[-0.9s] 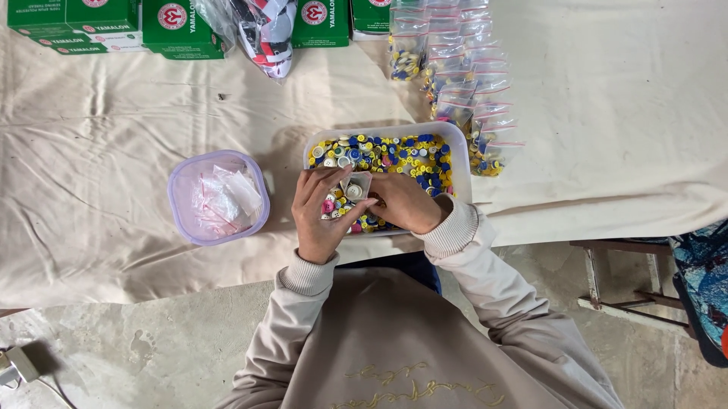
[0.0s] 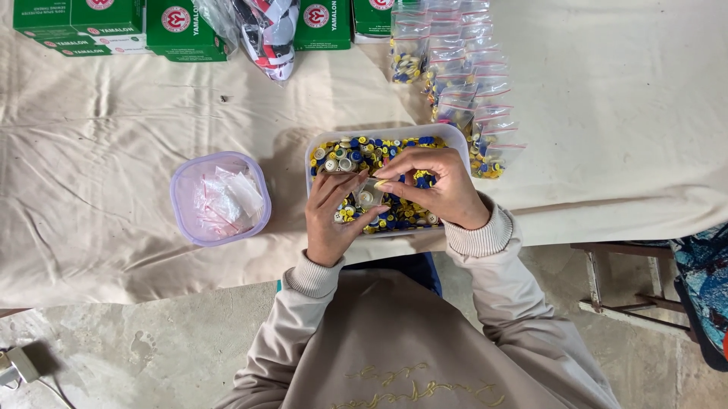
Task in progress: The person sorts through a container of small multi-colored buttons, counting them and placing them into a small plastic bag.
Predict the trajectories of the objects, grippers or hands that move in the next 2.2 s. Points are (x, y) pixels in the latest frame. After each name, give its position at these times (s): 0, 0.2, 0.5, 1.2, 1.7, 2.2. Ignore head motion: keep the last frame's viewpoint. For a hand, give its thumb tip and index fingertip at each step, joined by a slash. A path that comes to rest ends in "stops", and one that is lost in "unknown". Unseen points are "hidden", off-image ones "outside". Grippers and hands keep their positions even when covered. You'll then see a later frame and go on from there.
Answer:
right hand: (381, 187)/(379, 177) (378, 182)/(373, 176) (380, 185)/(375, 179) (384, 176)/(381, 173) (377, 201)/(377, 197) (388, 186)/(390, 182)

